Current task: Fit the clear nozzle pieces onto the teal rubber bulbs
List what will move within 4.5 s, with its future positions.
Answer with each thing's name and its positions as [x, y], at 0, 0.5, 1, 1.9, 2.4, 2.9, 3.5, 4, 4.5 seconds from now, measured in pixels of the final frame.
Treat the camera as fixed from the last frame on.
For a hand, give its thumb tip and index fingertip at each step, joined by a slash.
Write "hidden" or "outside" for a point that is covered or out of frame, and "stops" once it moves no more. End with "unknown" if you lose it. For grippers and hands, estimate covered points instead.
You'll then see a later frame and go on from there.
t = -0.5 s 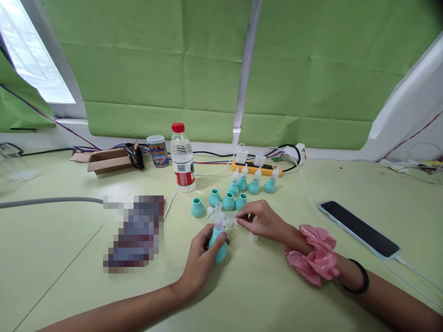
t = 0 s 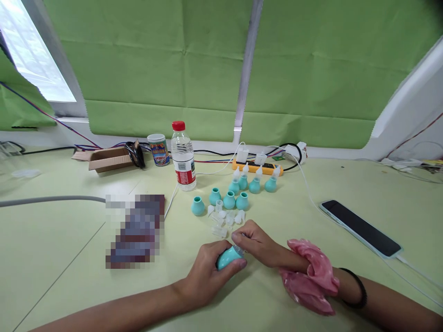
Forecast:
teal rubber bulb: [228, 259] [223, 247] [209, 214] [207, 214] [207, 219] stops
teal rubber bulb: [255, 185] [255, 185] [255, 185] [255, 185] [263, 194] [255, 224] [259, 218] [244, 219] [243, 225]
clear nozzle piece: [238, 248] [251, 218] [259, 203] [256, 216] stops
clear nozzle piece: [258, 173] [258, 173] [258, 173] [257, 174] [255, 186] [234, 224] [245, 211] [228, 219] [227, 222]
left hand: [243, 259]/[238, 263] [234, 249]/[237, 240] [216, 212]/[216, 207] [212, 212]/[212, 206] [211, 215]/[211, 203] [219, 221]/[218, 243] [218, 212]/[217, 223] [221, 223]/[229, 211] [220, 227]/[226, 225]
right hand: [230, 237]/[249, 249] [242, 207]/[259, 218] [255, 211]/[262, 209] [254, 186]/[255, 180] [256, 198]/[257, 191] [248, 234]/[240, 230] [252, 221]/[242, 223] [235, 229]/[230, 222] [235, 228]/[229, 227]

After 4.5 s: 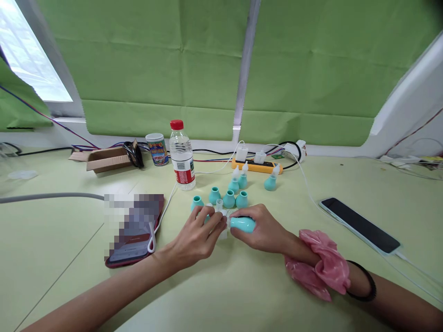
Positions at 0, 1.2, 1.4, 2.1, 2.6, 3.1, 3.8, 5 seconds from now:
teal rubber bulb: [243, 224] [246, 227] [255, 223] [247, 248] [261, 267] [274, 195] [258, 194] [258, 194]
teal rubber bulb: [271, 184] [271, 184] [271, 184] [271, 184] [271, 184] [271, 184] [272, 185] [253, 235]
clear nozzle piece: [226, 221] [230, 224] [241, 222] [227, 251] [239, 278] hidden hidden hidden
clear nozzle piece: [276, 172] [276, 172] [276, 172] [276, 172] [276, 172] [276, 172] [276, 170] [235, 230]
left hand: [220, 226]/[225, 224] [219, 227]/[220, 229] [217, 216]/[218, 217] [243, 268]/[225, 253] [253, 289]/[241, 296] [227, 241]/[238, 228] [238, 267]/[250, 239] [223, 228]/[218, 236]
right hand: [235, 228]/[229, 227] [242, 231]/[249, 237] [251, 228]/[254, 232] [238, 263]/[237, 256] [268, 308]/[257, 291] [272, 201]/[263, 197] [262, 193]/[259, 184] [244, 240]/[250, 240]

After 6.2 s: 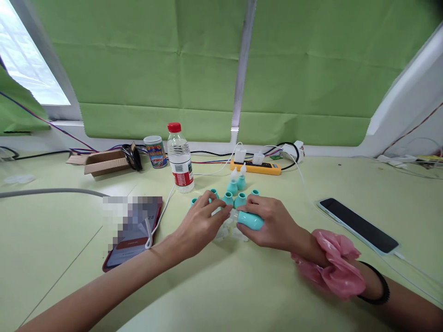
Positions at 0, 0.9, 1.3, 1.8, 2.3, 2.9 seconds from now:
teal rubber bulb: [251, 220] [247, 228] [247, 228] [248, 225] [252, 214] [247, 246]
clear nozzle piece: [234, 215] [234, 215] [234, 216] [233, 216] [235, 208] [229, 236]
left hand: [229, 217]/[235, 212] [230, 219]/[233, 224] [229, 218]/[233, 222] [224, 217]/[228, 215] [215, 203]/[220, 206] [234, 213]/[218, 239]
right hand: [240, 225]/[237, 217] [241, 224]/[240, 217] [242, 225]/[241, 216] [239, 222]/[242, 219] [243, 215]/[242, 212] [234, 248]/[229, 248]

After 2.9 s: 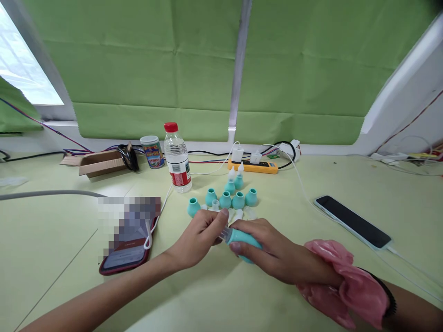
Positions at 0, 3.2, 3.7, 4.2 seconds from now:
teal rubber bulb: [244, 244] [260, 190] stops
right hand: [231, 247]/[227, 247] outside [239, 315]/[224, 311] [232, 175]/[238, 175]

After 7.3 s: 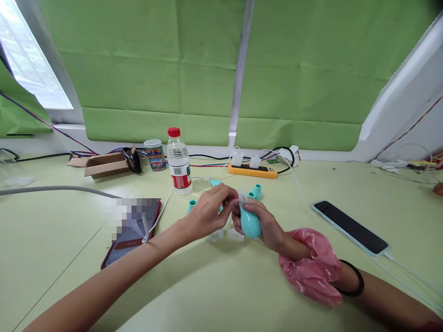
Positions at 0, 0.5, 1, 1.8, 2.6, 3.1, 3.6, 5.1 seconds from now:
teal rubber bulb: [251, 222] [252, 225] [249, 225] [248, 219] [262, 203] [241, 230] [237, 242] [240, 192]
teal rubber bulb: [216, 183] [216, 183] [216, 183] [216, 183] [216, 183] [216, 183] [216, 183] [221, 166]
clear nozzle piece: [243, 198] [244, 200] [243, 202] [243, 200] [260, 180] [239, 189] [218, 199] hidden
clear nozzle piece: [206, 179] [206, 179] [206, 179] [206, 179] [206, 179] [206, 179] [206, 179] [209, 165]
left hand: [236, 200]/[238, 204] [244, 202]/[242, 200] [237, 203]/[242, 202] [235, 203]/[238, 200] [229, 208]/[234, 208] [240, 203]/[226, 220] [231, 186]/[214, 205] [208, 176]/[207, 171]
right hand: [241, 203]/[240, 211] [243, 206]/[241, 213] [240, 208]/[239, 214] [239, 201]/[238, 209] [253, 190]/[252, 193] [229, 232]/[236, 237] [229, 238]/[237, 242] [229, 170]/[228, 164]

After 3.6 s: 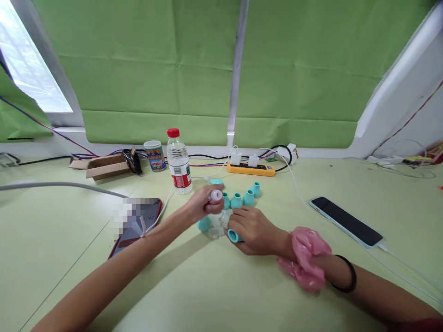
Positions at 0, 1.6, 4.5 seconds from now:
teal rubber bulb: [235, 236] [238, 189] [238, 189]
teal rubber bulb: [217, 183] [218, 165] [250, 232]
clear nozzle piece: [207, 179] [209, 165] [245, 206]
left hand: [229, 184]/[213, 202] [206, 175]/[206, 170] [240, 210]/[244, 209]
right hand: [228, 232]/[235, 236] [227, 169]/[226, 163] [244, 216]/[239, 213]

